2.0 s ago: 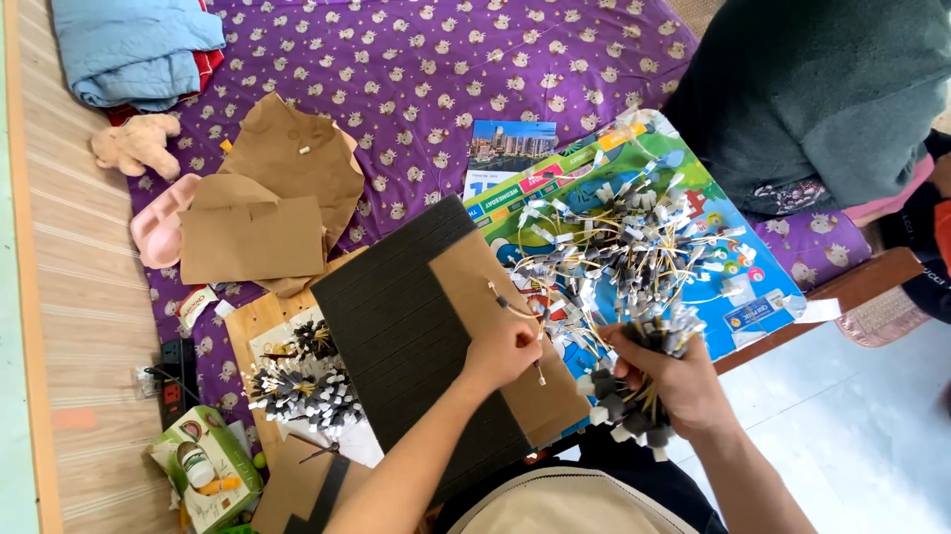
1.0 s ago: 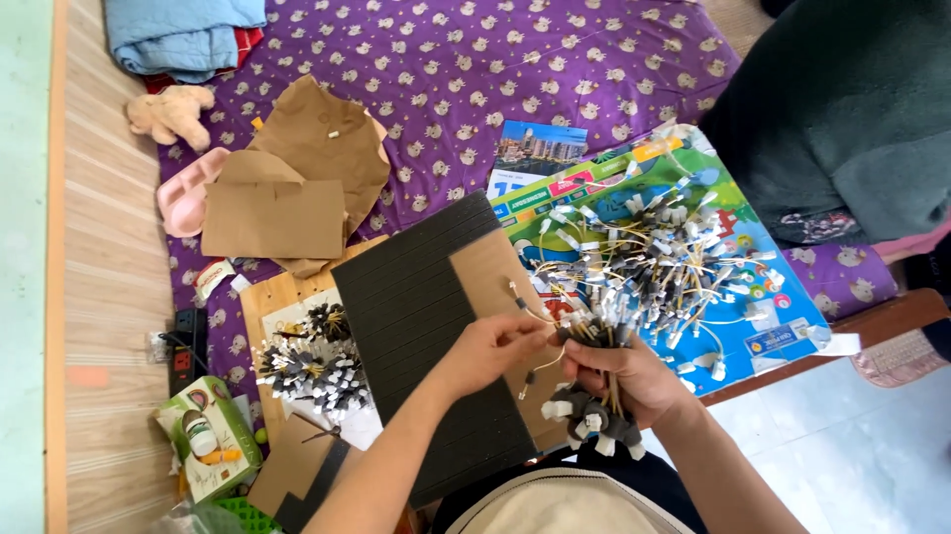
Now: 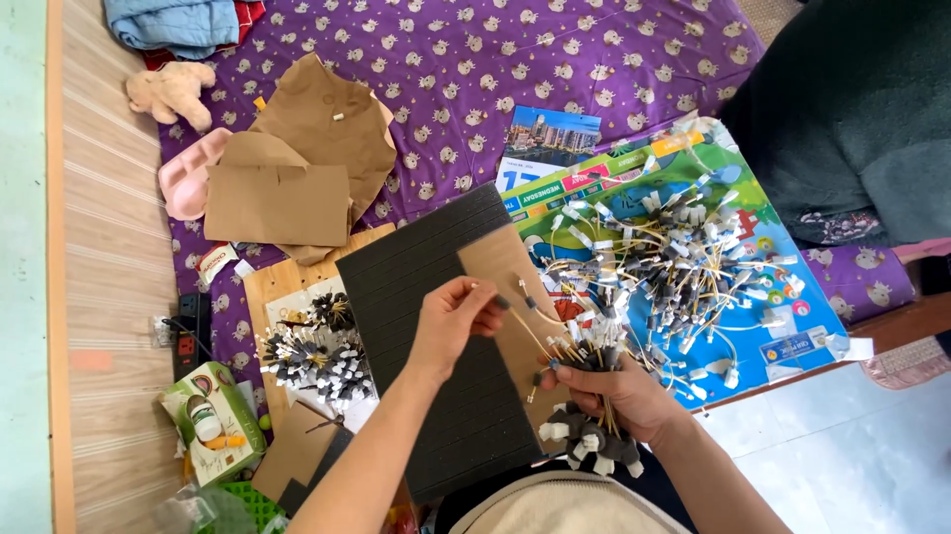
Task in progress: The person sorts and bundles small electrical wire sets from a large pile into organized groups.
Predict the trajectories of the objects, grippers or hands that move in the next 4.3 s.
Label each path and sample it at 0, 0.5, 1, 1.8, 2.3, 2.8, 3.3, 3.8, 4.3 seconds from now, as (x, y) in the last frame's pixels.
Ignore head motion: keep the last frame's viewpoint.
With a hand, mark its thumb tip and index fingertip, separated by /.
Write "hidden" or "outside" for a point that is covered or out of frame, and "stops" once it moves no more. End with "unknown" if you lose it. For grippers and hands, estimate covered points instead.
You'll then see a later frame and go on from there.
bundle of foam-wrapped wires: (591, 398) (593, 417) (593, 419) (606, 397) (604, 422) (601, 423) (608, 453) (610, 461) (615, 426)
yellow wire with white connectors: (525, 326) (526, 364) (530, 361) (536, 351) (528, 304) (526, 321) (495, 331) (458, 394) hidden
black foam strip: hidden (475, 231) (454, 139) (491, 361) (528, 383) (546, 386) (520, 386) (517, 390) (542, 402)
left hand: (493, 286)/(496, 297) (468, 253)/(462, 233) (449, 142)/(442, 148) (496, 364)/(507, 347) (545, 376)/(539, 387) (553, 372)/(535, 394) (523, 401)/(534, 383) (495, 351)/(523, 344) (536, 455)/(534, 446)
right hand: (559, 374)/(547, 367) (558, 393)/(568, 391) (557, 391)/(572, 391) (579, 362)/(562, 359) (570, 382)/(568, 382) (555, 408)/(576, 390) (585, 401)/(565, 382) (561, 444)/(553, 422) (567, 386)/(582, 400)

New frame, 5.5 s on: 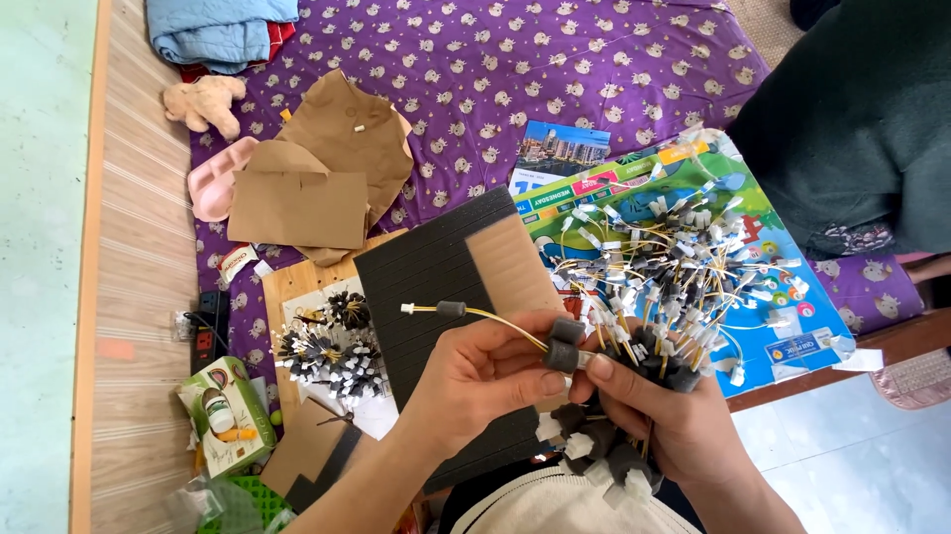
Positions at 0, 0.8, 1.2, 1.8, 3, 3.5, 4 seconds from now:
bundle of foam-wrapped wires: (632, 400) (618, 389) (625, 386) (639, 375) (594, 408) (608, 396) (598, 356)
yellow wire with white connectors: (493, 316) (534, 396) (566, 377) hidden hidden hidden hidden
yellow wire with white connectors: hidden (552, 333) (552, 333) (557, 348) (528, 372) (547, 348) (562, 316)
black foam strip: hidden hidden hidden hidden (485, 192) (441, 134) (506, 295)
left hand: (560, 390)/(571, 323) (558, 366)/(534, 411) (579, 384)/(550, 417) (551, 335)/(544, 339) (475, 174)/(472, 168) (443, 156)/(435, 177) (474, 332)/(492, 325)
right hand: (596, 361)/(588, 358) (594, 343)/(585, 355) (591, 352)/(608, 352) (607, 332)/(608, 339) (561, 378)/(561, 380) (588, 357)/(589, 362) (588, 304)/(576, 298)

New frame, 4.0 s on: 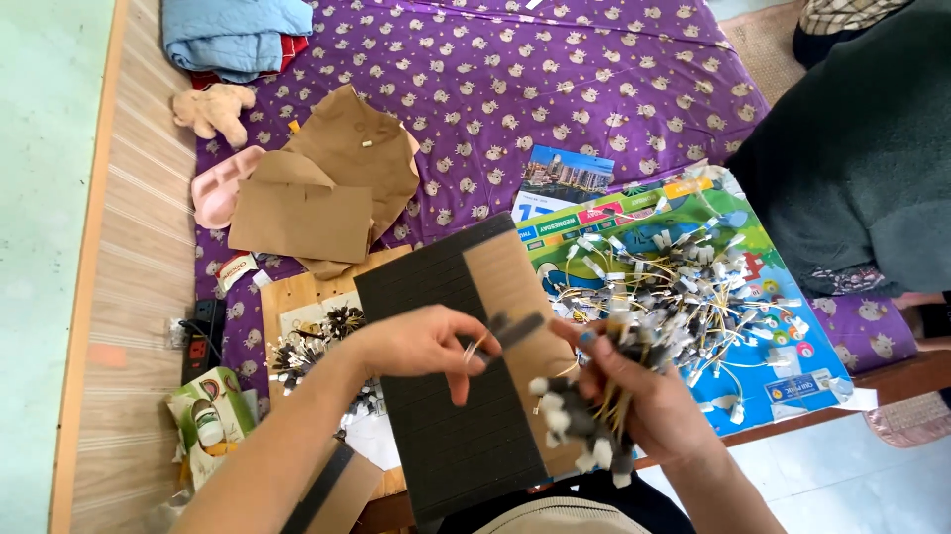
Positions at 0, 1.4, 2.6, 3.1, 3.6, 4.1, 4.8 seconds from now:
bundle of foam-wrapped wires: (606, 398) (613, 404) (598, 418) (598, 420) (611, 444) (629, 451) (628, 432)
yellow wire with white connectors: (572, 356) hidden (545, 345) (537, 336) (505, 336) (491, 431) (543, 402)
black foam strip: (516, 331) (514, 328) (571, 353) (568, 364) (566, 377) (539, 380) (561, 393)
left hand: (482, 367)/(499, 359) (485, 335)/(495, 336) (568, 362)/(563, 377) (564, 359)/(532, 381) (550, 366)/(568, 346) (526, 344)/(558, 336) (577, 412)/(589, 355)
right hand: (598, 345)/(586, 337) (608, 346)/(597, 338) (590, 361)/(574, 361) (561, 394)/(574, 389) (598, 387)/(581, 375) (586, 424)/(580, 408) (582, 382)/(593, 404)

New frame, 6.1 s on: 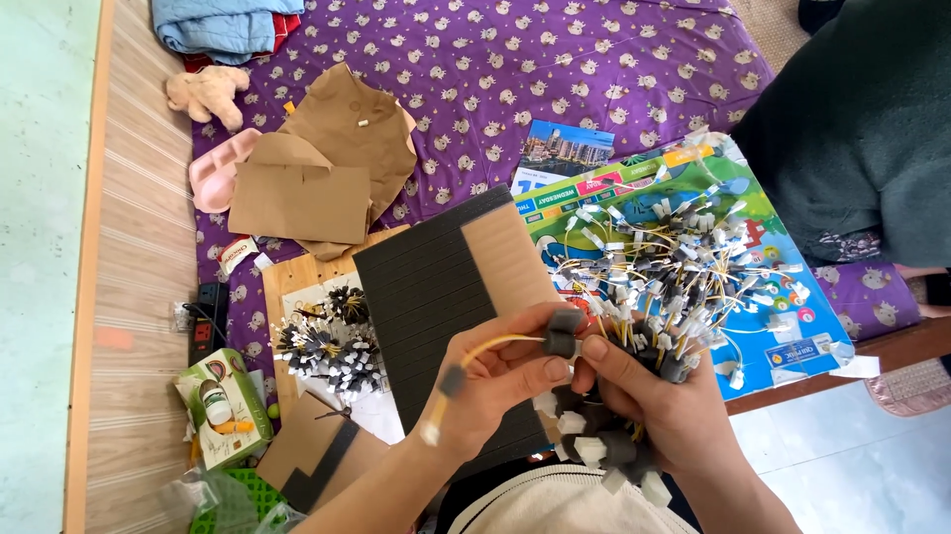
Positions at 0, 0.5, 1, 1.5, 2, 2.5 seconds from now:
bundle of foam-wrapped wires: (632, 403) (622, 403) (624, 366) (727, 356) (630, 362) (577, 378)
yellow wire with white connectors: (483, 347) (529, 388) (574, 376) hidden hidden hidden
yellow wire with white connectors: hidden hidden hidden (563, 342) (552, 350) (515, 353)
black foam strip: (562, 332) (558, 364) hidden hidden hidden hidden
left hand: (565, 371)/(579, 317) (573, 395)/(571, 348) (580, 400)/(549, 417) (547, 345)/(543, 352) (551, 364)/(549, 364) (467, 228)/(462, 211)
right hand: (590, 340)/(587, 350) (584, 340)/(584, 396) (591, 352)/(594, 323) (690, 325)/(706, 331) (597, 328)/(590, 321) (551, 354)/(554, 355)

